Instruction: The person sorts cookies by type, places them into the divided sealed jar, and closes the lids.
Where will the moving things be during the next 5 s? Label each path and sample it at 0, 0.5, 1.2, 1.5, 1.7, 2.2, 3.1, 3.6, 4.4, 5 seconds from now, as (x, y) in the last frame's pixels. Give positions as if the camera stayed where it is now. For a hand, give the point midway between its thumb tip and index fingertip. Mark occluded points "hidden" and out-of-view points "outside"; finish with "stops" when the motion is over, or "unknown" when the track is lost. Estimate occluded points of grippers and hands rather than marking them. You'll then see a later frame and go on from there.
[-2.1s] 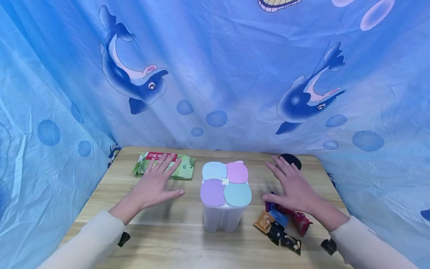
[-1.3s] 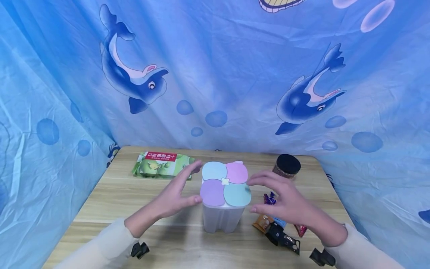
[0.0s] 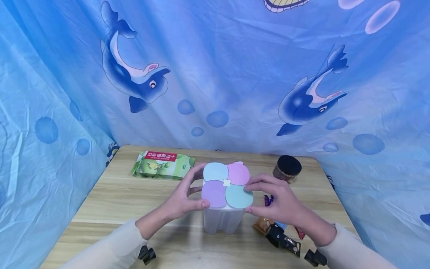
dark blue cookie packet: (269, 200) (269, 200) (269, 200) (269, 200) (269, 200) (269, 200) (269, 200) (276, 206) (274, 190) (281, 204)
left hand: (204, 183) (206, 184) (209, 176) (223, 184) (226, 190) stops
right hand: (242, 202) (245, 194) (243, 176) (242, 175) (241, 174) (244, 174) (271, 195) (270, 200) (269, 182) (261, 185)

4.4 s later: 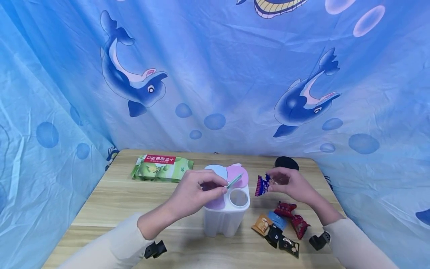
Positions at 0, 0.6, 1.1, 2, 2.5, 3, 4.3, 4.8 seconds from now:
dark blue cookie packet: (263, 185) (253, 186) (237, 194) (235, 194) hidden hidden hidden hidden
right hand: (265, 183) (256, 184) (240, 198) (236, 202) (245, 193) (272, 188) (282, 204) (282, 207)

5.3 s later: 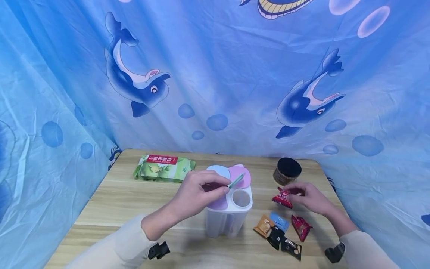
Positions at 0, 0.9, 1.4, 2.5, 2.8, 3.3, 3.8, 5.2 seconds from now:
red cookie packet: (284, 198) (258, 182) (242, 189) (236, 196) (236, 197) (236, 197) (239, 196) (240, 195)
right hand: (283, 195) (261, 183) (247, 192) (240, 201) (239, 203) (238, 204) (234, 197) (292, 204)

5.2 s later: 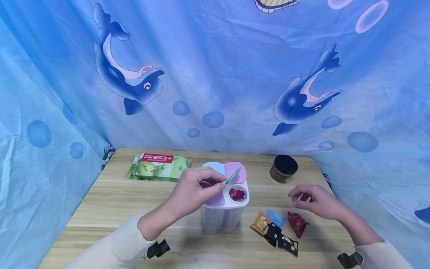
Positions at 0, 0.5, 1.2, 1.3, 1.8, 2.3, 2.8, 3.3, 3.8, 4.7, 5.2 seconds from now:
red cookie packet: (298, 223) (298, 223) (297, 224) (297, 224) (296, 215) (286, 192) (263, 183) (251, 188) (240, 194) (240, 203) hidden
right hand: (289, 202) (298, 217) (295, 223) (296, 224) (295, 211) (280, 187) (261, 182) (246, 187) (235, 196) (236, 208) (242, 170)

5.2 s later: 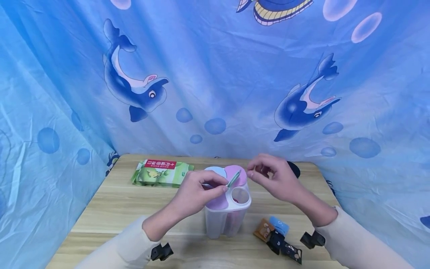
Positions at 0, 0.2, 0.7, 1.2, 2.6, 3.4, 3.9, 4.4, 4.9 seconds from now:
left hand: (224, 188) (224, 188) (214, 178) (203, 174) (204, 181) (196, 175) (195, 180) (186, 191) (185, 210)
right hand: (243, 174) (238, 171) (241, 180) (248, 197) (240, 182) (251, 211) (247, 221) (248, 204) (246, 184)

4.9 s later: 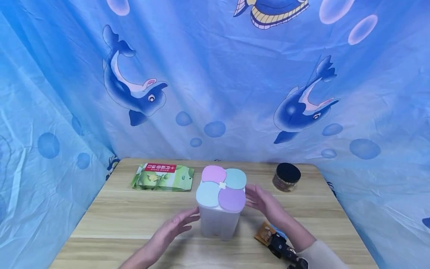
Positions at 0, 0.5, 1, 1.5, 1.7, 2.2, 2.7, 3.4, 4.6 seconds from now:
left hand: (185, 213) (189, 208) (203, 188) (203, 187) (203, 187) (202, 186) (203, 187) (203, 186) (214, 184)
right hand: (246, 186) (247, 174) (242, 174) (242, 178) (247, 189) (242, 207) (243, 206) (244, 202) (237, 176)

